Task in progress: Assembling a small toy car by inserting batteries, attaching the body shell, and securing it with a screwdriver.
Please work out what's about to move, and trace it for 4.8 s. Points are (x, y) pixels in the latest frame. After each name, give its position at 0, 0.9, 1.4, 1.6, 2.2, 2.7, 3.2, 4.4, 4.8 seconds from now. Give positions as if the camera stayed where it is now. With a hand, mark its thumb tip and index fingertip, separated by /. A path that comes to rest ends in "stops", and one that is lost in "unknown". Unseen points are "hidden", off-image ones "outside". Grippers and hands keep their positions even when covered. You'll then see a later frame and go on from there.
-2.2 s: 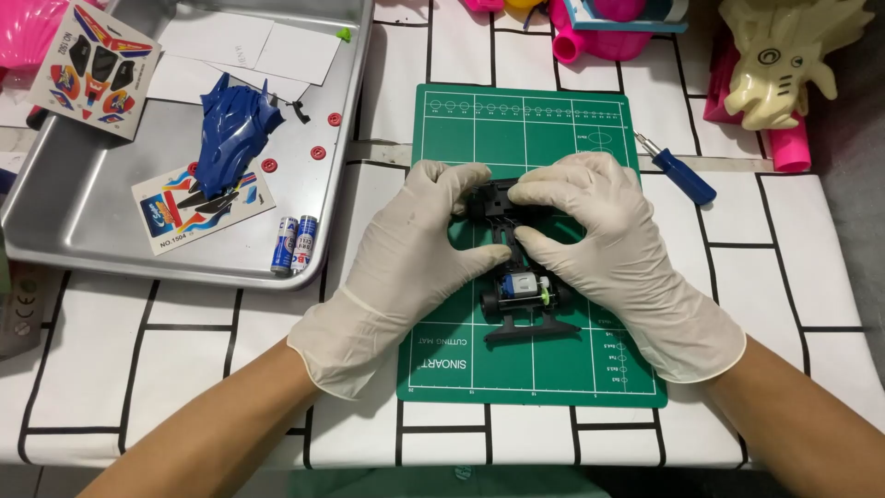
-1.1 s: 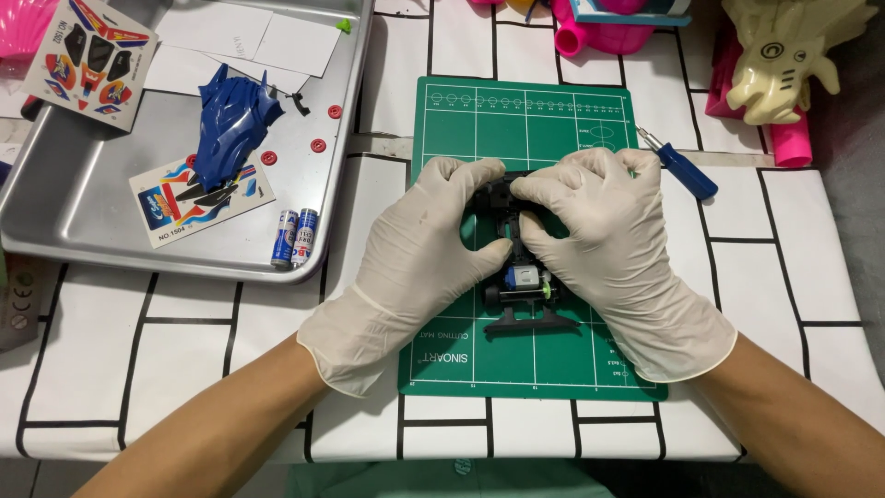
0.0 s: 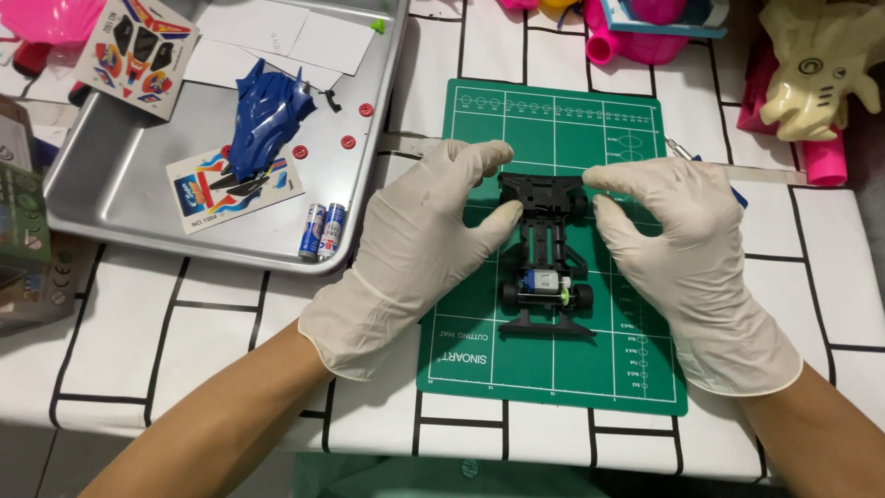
blue and white AA battery: (311, 231) (311, 231) (306, 236) (319, 191) (524, 194) (563, 229) (562, 233) (550, 229) (551, 228)
left hand: (515, 206)/(505, 149) (326, 230)/(341, 222) (327, 216)/(337, 218) (319, 195)/(331, 179) (522, 207)/(531, 150) (546, 227)/(585, 183) (539, 266)/(542, 191) (535, 314)/(548, 254) (535, 310)/(548, 260)
right hand: (601, 190)/(591, 178) (611, 184)/(599, 170) (613, 182)/(602, 169) (617, 181)/(604, 168) (577, 208)/(583, 191) (577, 241)/(570, 203) (566, 256)/(561, 228) (561, 244)/(552, 218) (566, 243)/(556, 222)

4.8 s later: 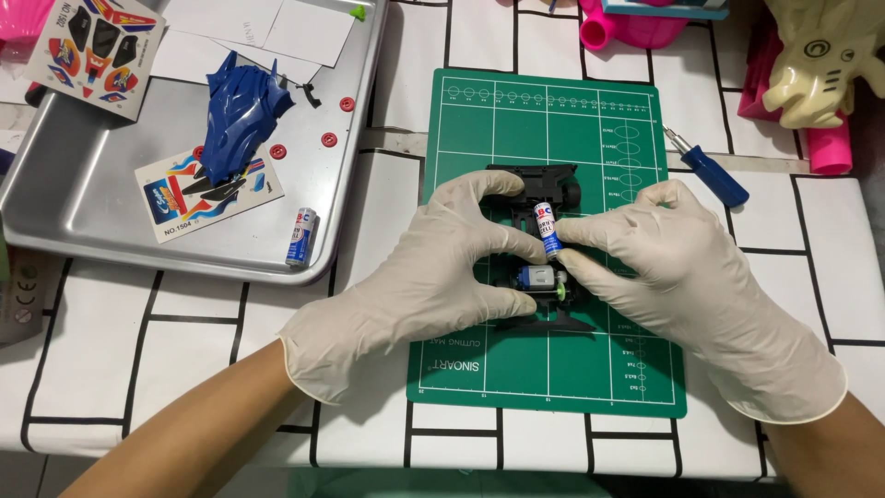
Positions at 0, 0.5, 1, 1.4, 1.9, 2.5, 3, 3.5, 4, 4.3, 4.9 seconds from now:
blue and white AA battery: (301, 237) (301, 237) (301, 237) (301, 237) (301, 237) (302, 237) (359, 175) (521, 225) (526, 252) (529, 253) (533, 245)
left hand: (532, 315)/(545, 263) (528, 318)/(537, 269) (529, 323)/(535, 220) (528, 324)/(536, 210) (512, 275)/(522, 183) (302, 227)/(317, 234) (367, 183)/(373, 127) (527, 248)/(524, 213) (525, 237)/(529, 234) (519, 244)/(537, 227) (510, 231)/(536, 212)
right hand: (563, 244)/(553, 223) (555, 243)/(547, 236) (549, 244)/(546, 238) (570, 242)/(538, 240) (573, 243)/(536, 241) (620, 210)/(569, 219) (627, 190)/(585, 200) (564, 229)/(563, 212) (575, 221)/(569, 168) (569, 224)/(562, 174) (558, 238)/(553, 184)

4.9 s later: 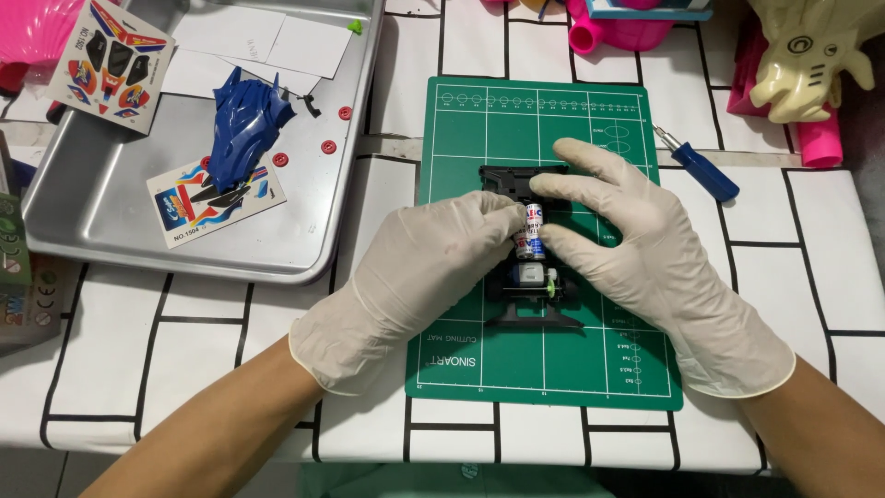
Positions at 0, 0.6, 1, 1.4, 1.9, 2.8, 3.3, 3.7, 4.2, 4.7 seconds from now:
black toy car chassis: (530, 249) (528, 252) (526, 252) (527, 254) (526, 253) (529, 253) (540, 248) (543, 248) (551, 248) (550, 248)
blue and white AA battery: (535, 228) (535, 228) (535, 228) (535, 228) (535, 228) (535, 228) (550, 240) (555, 245) (563, 248) (562, 249)
blue and white AA battery: (521, 241) (517, 231) (514, 233) (515, 235) (516, 235) (517, 233) (531, 238) (535, 243) stops
left hand: (499, 228)/(523, 209) (509, 293)/(511, 250) (511, 301)/(501, 260) (511, 308)/(495, 261) (512, 311)/(493, 262) (534, 263)/(476, 174) (546, 273)/(511, 167) (548, 276)/(521, 159) (556, 278)/(534, 155) (554, 276)/(536, 161)
right hand: (545, 233)/(538, 181) (528, 251)/(520, 224) (520, 252)/(518, 219) (520, 259)/(516, 228) (521, 260)/(516, 237) (568, 239)/(518, 233) (588, 181)/(592, 121) (570, 217)/(567, 169) (581, 221)/(596, 177) (580, 220)/(592, 179)

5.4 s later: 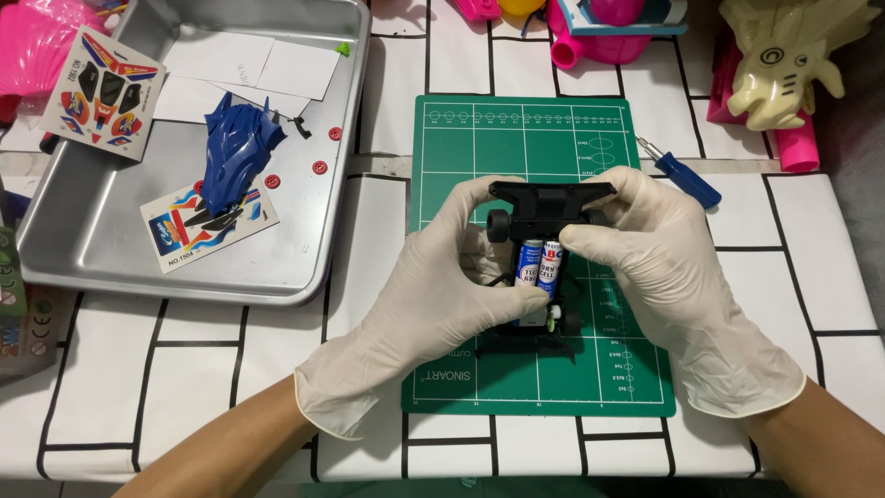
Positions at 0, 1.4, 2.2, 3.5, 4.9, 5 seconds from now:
blue and white AA battery: (550, 266) (549, 272) (551, 274) (528, 240) (526, 246) (528, 247)
blue and white AA battery: (530, 264) (529, 270) (531, 272) (513, 242) stops
left hand: (541, 302)/(522, 192) (544, 303)/(522, 207) (543, 306)/(523, 212) (525, 259)/(499, 228) (519, 260)/(492, 235) (520, 254)/(488, 233)
right hand: (563, 238)/(575, 201) (562, 241)/(580, 212) (564, 243)/(584, 216) (551, 216)/(547, 188) (534, 245)/(515, 231) (541, 242)/(516, 226)

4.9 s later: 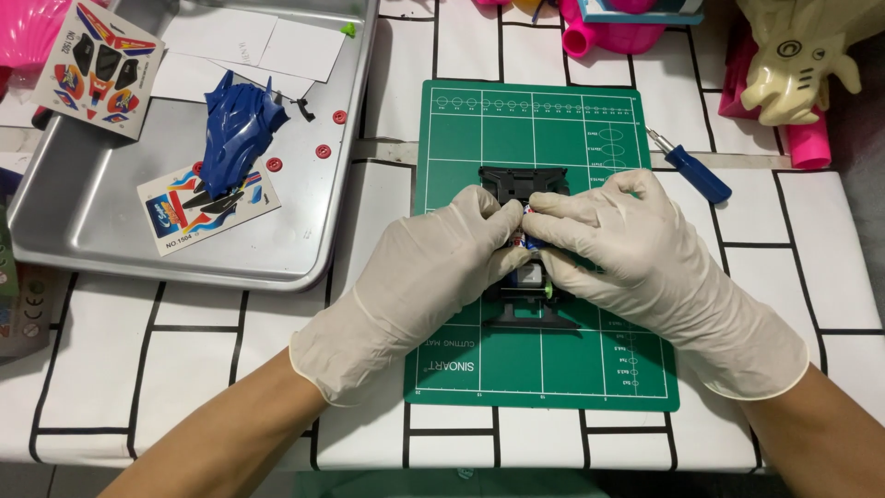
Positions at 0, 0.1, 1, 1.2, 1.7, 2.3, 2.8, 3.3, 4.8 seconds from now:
blue and white AA battery: (532, 235) (535, 237) (554, 205) (555, 209) (560, 209) (359, 138) (319, 204) (315, 224) (319, 221)
blue and white AA battery: (517, 237) (518, 235) (537, 203) (533, 209) (540, 208) (339, 136) (301, 198) (296, 223) (298, 219)
left hand: (525, 250)/(498, 223) (526, 243)/(494, 221) (539, 221)/(526, 171) (520, 240)/(539, 143) (540, 233)/(543, 141) (351, 172)/(366, 132) (309, 225)/(325, 200) (320, 228)/(323, 209) (262, 149)/(204, 93)
right hand: (541, 234)/(523, 220) (548, 231)/(524, 214) (529, 215)/(537, 186) (533, 220)/(537, 188) (543, 220)/(547, 185) (595, 180)/(584, 171) (587, 189)/(578, 181) stops

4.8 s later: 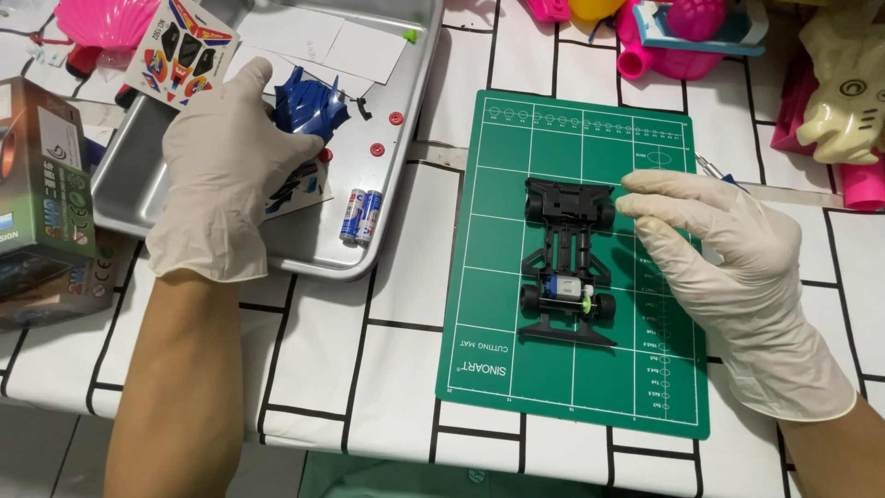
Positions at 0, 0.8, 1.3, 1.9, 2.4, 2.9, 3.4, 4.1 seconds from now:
blue car body shell: (304, 113) (429, 85) (570, 181) (628, 219) (655, 198) (686, 181) (704, 182) (700, 190)
small black plastic clip: hidden hidden (291, 144) (291, 144) (288, 120) hidden hidden (537, 226)
left hand: (318, 143)/(270, 87) (408, 128)/(414, 66) (524, 214)/(565, 178) (481, 171)/(493, 148) (317, 136)/(306, 130) (373, 94)/(368, 63) (559, 246)/(575, 234) (546, 231)/(570, 220)
right hand: (639, 213)/(629, 204) (645, 210)/(646, 184) (619, 246)/(652, 148) (655, 202)/(650, 189) (678, 178)/(686, 163) (706, 171)/(724, 146) (710, 171)/(736, 154) (711, 167)/(726, 151)

